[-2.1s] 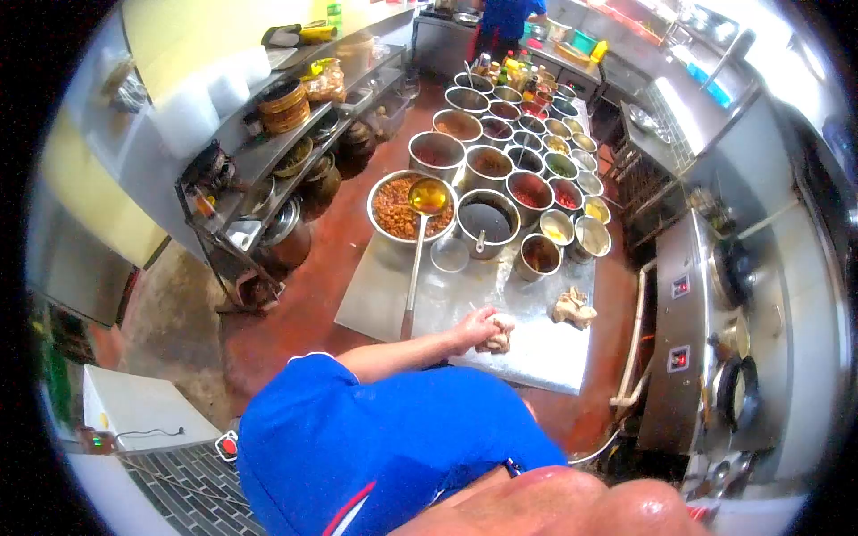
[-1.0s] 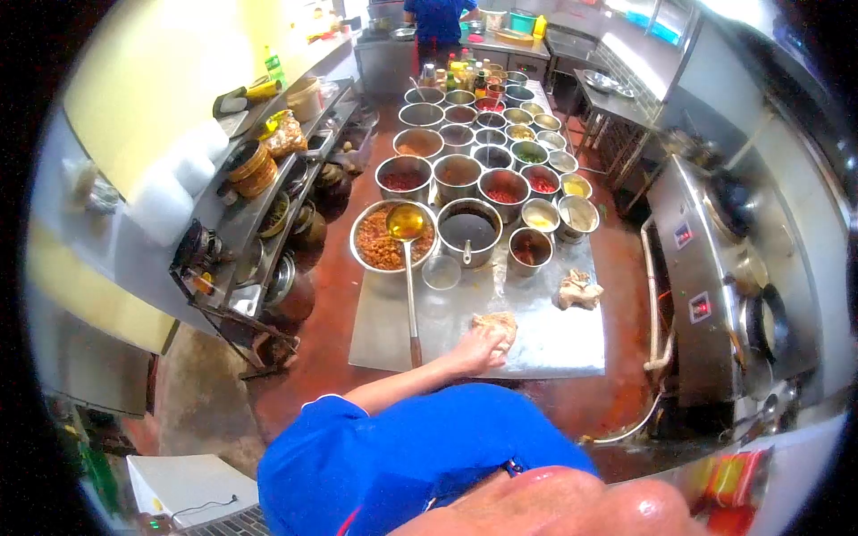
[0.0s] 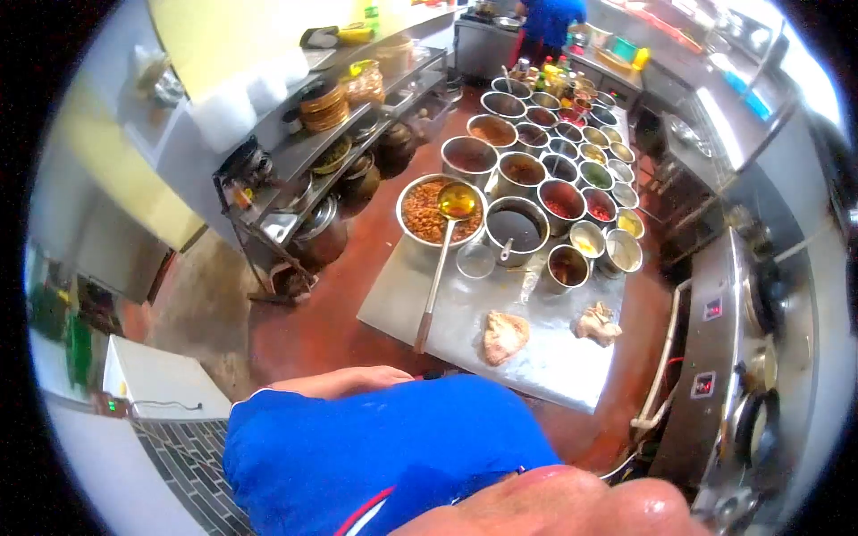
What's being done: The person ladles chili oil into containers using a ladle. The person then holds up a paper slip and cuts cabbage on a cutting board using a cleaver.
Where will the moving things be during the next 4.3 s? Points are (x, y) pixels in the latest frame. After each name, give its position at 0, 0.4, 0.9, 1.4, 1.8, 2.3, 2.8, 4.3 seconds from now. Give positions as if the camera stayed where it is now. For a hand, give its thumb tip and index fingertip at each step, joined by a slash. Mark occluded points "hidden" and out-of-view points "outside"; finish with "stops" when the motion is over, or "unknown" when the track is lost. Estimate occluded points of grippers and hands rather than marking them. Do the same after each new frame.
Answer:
long-handled steel ladle: (444, 247) (444, 247) (444, 247) (444, 247) (444, 247) (444, 247) (448, 244) (439, 222)
left hand: (413, 384)/(415, 388) (414, 298)/(424, 278) (548, 439)/(672, 347) (675, 409)/(720, 381) (697, 322)/(725, 286) (527, 391)/(531, 385) (429, 312)/(414, 297) (461, 307)/(448, 303)

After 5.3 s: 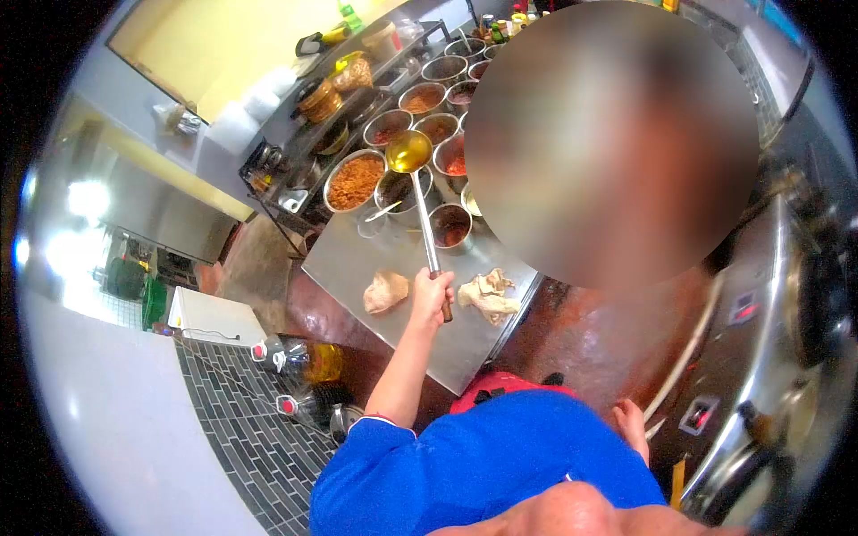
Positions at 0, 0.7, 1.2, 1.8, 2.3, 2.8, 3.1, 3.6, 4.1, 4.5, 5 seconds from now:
long-handled steel ladle: (420, 204) (474, 183) (485, 175) (472, 185) (472, 185) hidden hidden hidden hidden hidden hidden
left hand: (451, 273)/(443, 274) (515, 229)/(508, 231) (514, 180)/(522, 186) (588, 162)/(598, 166) (655, 109)/(656, 112) (641, 53)/(643, 56) (641, 47)/(642, 49) (663, 31)/(662, 35) (683, 36)/(683, 38) (676, 21)/(675, 23) (640, 2)/(640, 4)
right hand: (615, 410)/(618, 405) (642, 369)/(643, 366) (653, 306)/(653, 307) (661, 226)/(658, 225) (686, 209)/(683, 212) (688, 139)/(686, 141) (681, 117)/(679, 118) (686, 76)/(684, 77) (694, 85)/(693, 88) (689, 57)/(688, 59) (663, 30)/(661, 33)

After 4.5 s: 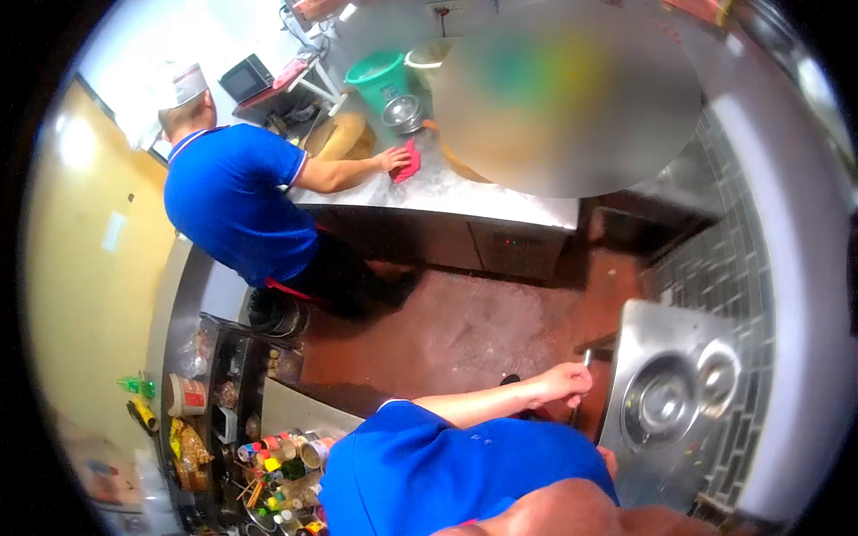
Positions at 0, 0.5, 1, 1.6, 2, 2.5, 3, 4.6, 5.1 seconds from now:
left hand: (590, 386)/(588, 388) (488, 296)/(490, 299) (452, 199)/(454, 202) (367, 47)/(361, 49) (360, 23)/(357, 17) (350, 23)/(356, 22) (348, 24)/(353, 23) unknown
right hand: (596, 455)/(595, 450) (554, 340)/(551, 341) (532, 247)/(530, 246) (544, 206)/(544, 204) (507, 220)/(508, 219) (499, 208)/(500, 207) (487, 211)/(487, 211) (476, 187)/(483, 168) (475, 186)/(482, 167)

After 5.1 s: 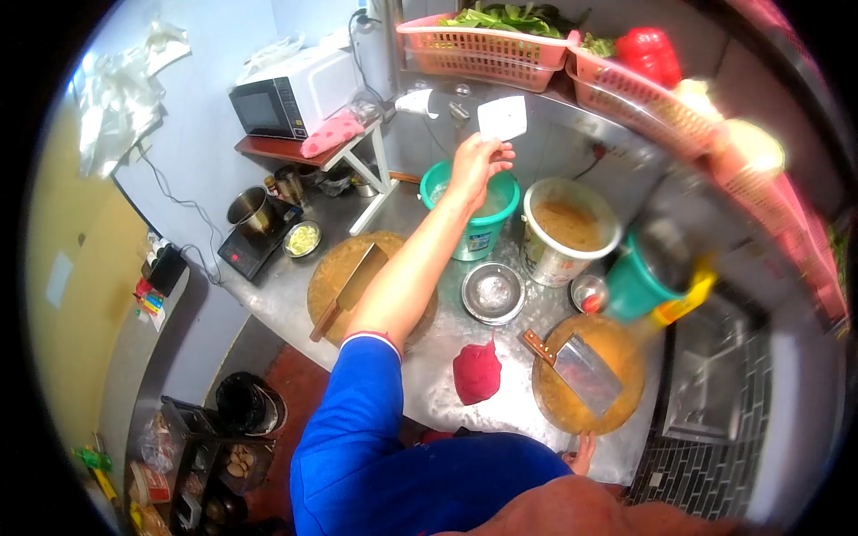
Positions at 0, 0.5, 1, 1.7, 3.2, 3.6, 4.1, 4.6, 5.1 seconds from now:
left hand: (497, 141)/(504, 138) (497, 141)/(505, 138) (496, 140)/(504, 137) (463, 142)/(461, 138) (404, 132)/(398, 119) stops

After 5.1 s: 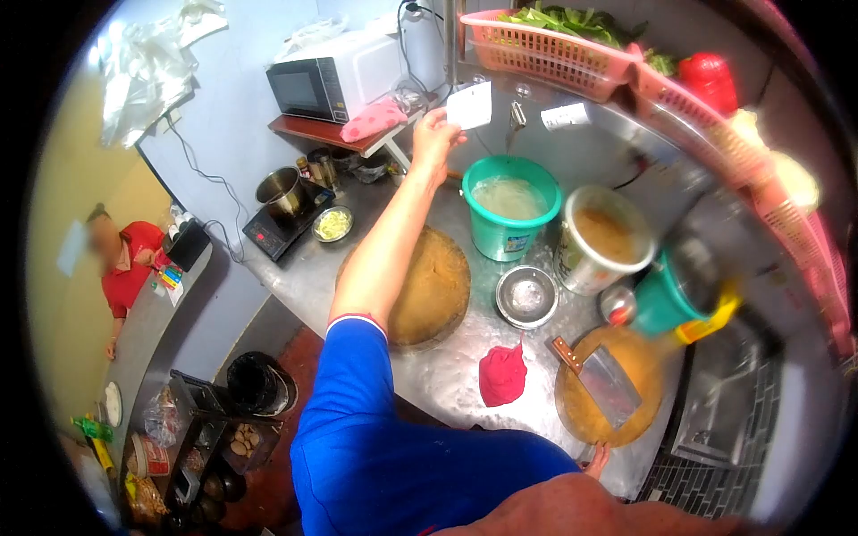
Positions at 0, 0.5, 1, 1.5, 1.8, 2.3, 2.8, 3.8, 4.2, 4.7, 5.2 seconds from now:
left hand: (459, 127)/(453, 111) (460, 126)/(453, 111) (459, 127)/(454, 111) (459, 126)/(454, 111) (456, 134)/(450, 118) (537, 296)/(535, 281) (660, 320)/(656, 304) (714, 423)/(716, 412) (708, 426)/(708, 417) unknown
right hand: (581, 465)/(600, 443) (582, 465)/(600, 443) (582, 465)/(600, 443) (581, 464)/(600, 443) (580, 463)/(601, 442) (581, 466)/(601, 447) (587, 493)/(590, 483) unknown

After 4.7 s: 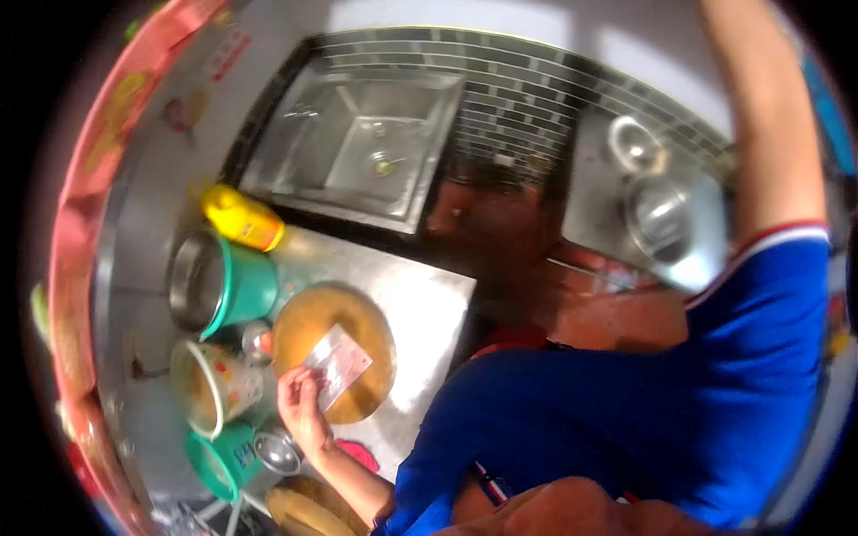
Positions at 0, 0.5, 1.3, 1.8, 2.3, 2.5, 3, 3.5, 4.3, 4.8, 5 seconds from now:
small steel bowl: (661, 220) (661, 220) (659, 174) (679, 152) (679, 152) (679, 152) (679, 152) (679, 152) (679, 152) hidden hidden
large steel basin: (658, 218) (658, 218) (658, 218) (662, 217) (603, 199) (504, 219) (386, 240) (358, 244) stops
napa cabbage: hidden hidden hidden hidden hidden hidden hidden hidden hidden outside (346, 148)

